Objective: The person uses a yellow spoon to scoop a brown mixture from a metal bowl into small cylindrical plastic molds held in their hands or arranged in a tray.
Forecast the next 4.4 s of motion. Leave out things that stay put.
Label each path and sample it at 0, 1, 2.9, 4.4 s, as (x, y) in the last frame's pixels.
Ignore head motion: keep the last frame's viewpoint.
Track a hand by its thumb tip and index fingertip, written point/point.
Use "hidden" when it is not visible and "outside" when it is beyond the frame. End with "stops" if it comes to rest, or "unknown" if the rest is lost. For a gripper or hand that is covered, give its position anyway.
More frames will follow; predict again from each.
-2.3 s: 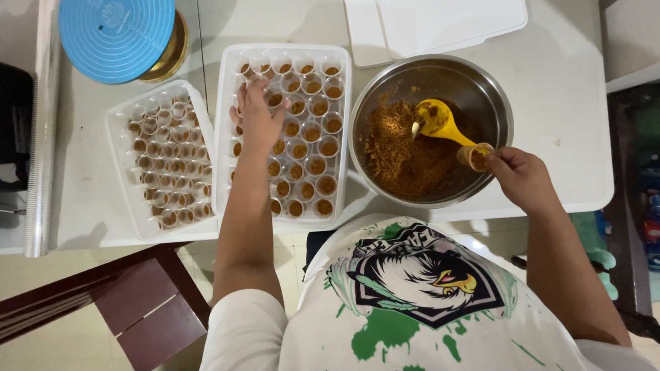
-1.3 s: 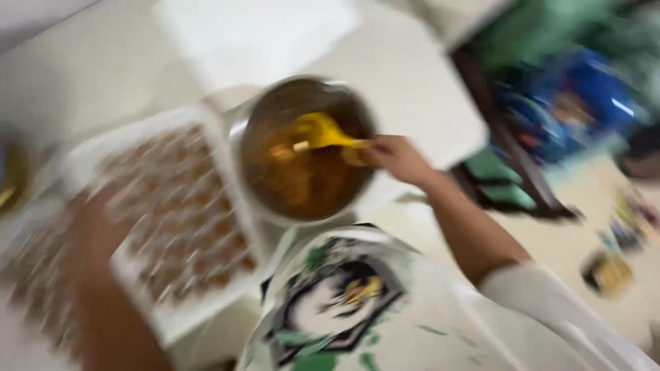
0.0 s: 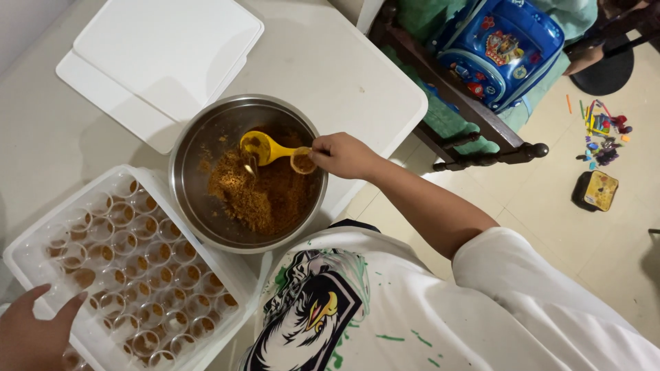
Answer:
crumb-coated small plastic cup: (303, 161) (300, 163) (288, 181) (294, 173)
clear small plastic cup: hidden (193, 243) (230, 220) (235, 208)
left hand: (87, 300)/(49, 295) (205, 252)/(180, 234) (234, 231)/(223, 222) (251, 211)/(226, 199)
right hand: (312, 156)/(317, 159) (310, 163)/(315, 161) (296, 183)/(298, 177) (301, 168)/(304, 157)

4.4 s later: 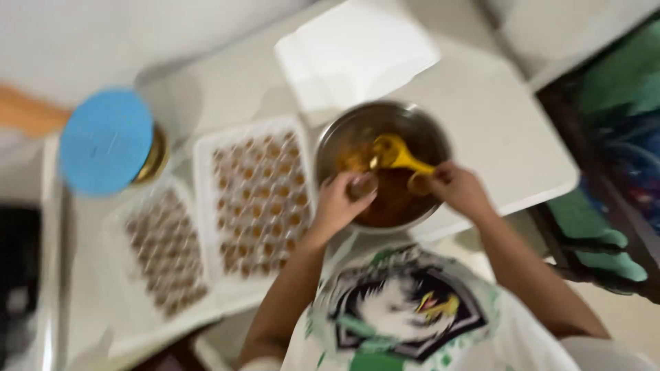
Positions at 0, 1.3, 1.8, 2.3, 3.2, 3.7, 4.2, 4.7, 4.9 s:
crumb-coated small plastic cup: (421, 183) (418, 181) (416, 190) (390, 187) (353, 182) (378, 175) (404, 149) (394, 158) (394, 157)
clear small plastic cup: (361, 187) (360, 188) (355, 189) (343, 177) (344, 177) (346, 174) (360, 175) (361, 179) (365, 180)
left hand: (372, 196)/(358, 176) (369, 198)/(358, 180) (365, 198)/(353, 182) (354, 184)/(341, 171) (354, 185)/(342, 171) (356, 183)/(341, 168) (370, 185)/(354, 168) stops
right hand: (430, 181)/(436, 174) (427, 181)/(433, 179) (422, 187)/(428, 185) (362, 161)/(368, 154) (367, 196)/(372, 198) (387, 177)/(390, 173) (415, 152)/(416, 159) (407, 155)/(410, 158) (405, 157)/(410, 159)

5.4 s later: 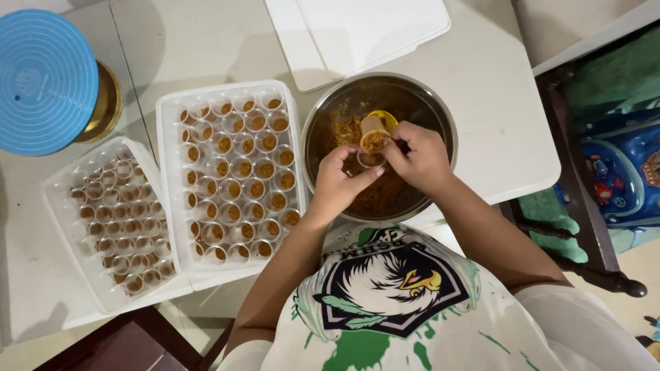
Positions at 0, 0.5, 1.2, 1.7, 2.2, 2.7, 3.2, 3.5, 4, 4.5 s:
crumb-coated small plastic cup: (374, 135) (379, 133) (381, 135) (386, 136) stops
clear small plastic cup: (370, 157) (375, 160) stops
left hand: (379, 172)/(367, 154) (385, 175)/(374, 153) stops
right hand: (387, 144)/(393, 142) (391, 145)/(401, 148) (394, 146)/(403, 148) (395, 147)/(406, 152) stops

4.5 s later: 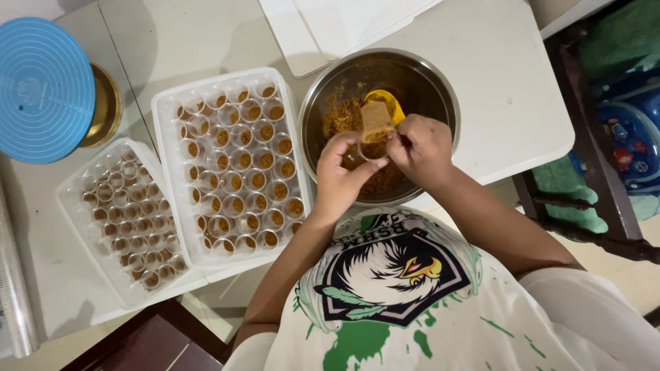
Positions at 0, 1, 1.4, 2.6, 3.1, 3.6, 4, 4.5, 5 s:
crumb-coated small plastic cup: (376, 122) (372, 123) (393, 116) (369, 128) (315, 128) stops
clear small plastic cup: (373, 147) (372, 149) (359, 146) (294, 148) (293, 156) (291, 155) (308, 150) (326, 141) (330, 140)
metal spoon: hidden hidden hidden hidden hidden (360, 124) (373, 114) (389, 123) (398, 121)
left hand: (382, 162)/(365, 139) (380, 163)/(364, 138) (367, 159)/(352, 134) (310, 159)/(284, 140) (306, 167)/(282, 150) (306, 165)/(281, 148) (319, 162)/(296, 142) (336, 155)/(316, 133) (340, 155)/(321, 132)
right hand: (391, 132)/(403, 134) (386, 132)/(398, 134) (413, 113)/(421, 121) (378, 122)/(382, 122) (330, 119)/(340, 113) (360, 119)/(360, 115) (390, 109)/(395, 104) (418, 130)/(422, 130) (449, 108)/(456, 113)

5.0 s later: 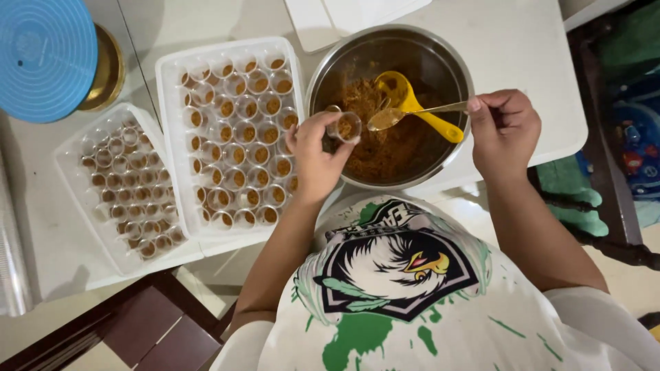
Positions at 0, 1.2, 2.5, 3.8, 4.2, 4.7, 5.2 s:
crumb-coated small plastic cup: (333, 111) (333, 111) (333, 111) (373, 143) (372, 132) (374, 137) (397, 114)
clear small plastic cup: (345, 127) (348, 120) (302, 140) (363, 146) (358, 139) (360, 142) (355, 129)
metal spoon: (418, 111) (416, 114) (412, 111) (379, 110) (381, 118) (384, 126) (386, 136)
left hand: (354, 143)/(337, 117) (351, 133)/(345, 111) (316, 150)/(293, 131) (369, 161)/(361, 131) (363, 147)/(359, 122) (371, 154)/(362, 130) (364, 144)/(344, 116)
right hand: (474, 101)/(481, 106) (463, 115)/(464, 123) (340, 107)/(351, 103) (379, 137)/(382, 133) (382, 129)/(383, 128) (380, 131)/(381, 126) (419, 107)/(416, 108)

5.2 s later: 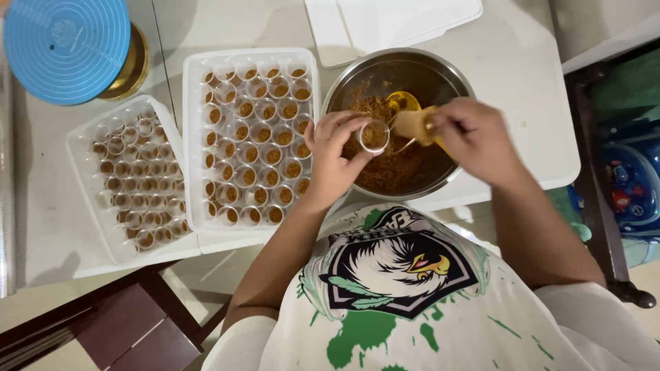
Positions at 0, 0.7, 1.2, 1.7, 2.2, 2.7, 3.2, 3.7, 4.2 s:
crumb-coated small plastic cup: (415, 126) (425, 144) (414, 155) (415, 157) (415, 157) (417, 156) stops
clear small plastic cup: (372, 136) (221, 101) (218, 106) (218, 109) (216, 111) (221, 117) (206, 118) (216, 116) (205, 118)
metal spoon: (402, 145) (408, 148) (421, 142) (423, 143) (424, 142) stops
left hand: (379, 151)/(365, 122) (238, 117)/(210, 100) (231, 121)/(208, 101) (231, 122)/(209, 101) (231, 122)/(209, 106) (234, 127)/(213, 106) (216, 117)/(204, 106) (231, 122)/(215, 108) (214, 129)/(192, 108)
right hand: (437, 121)/(434, 123) (440, 141)/(443, 140) (430, 154)/(433, 158) (431, 158)/(437, 163) stops

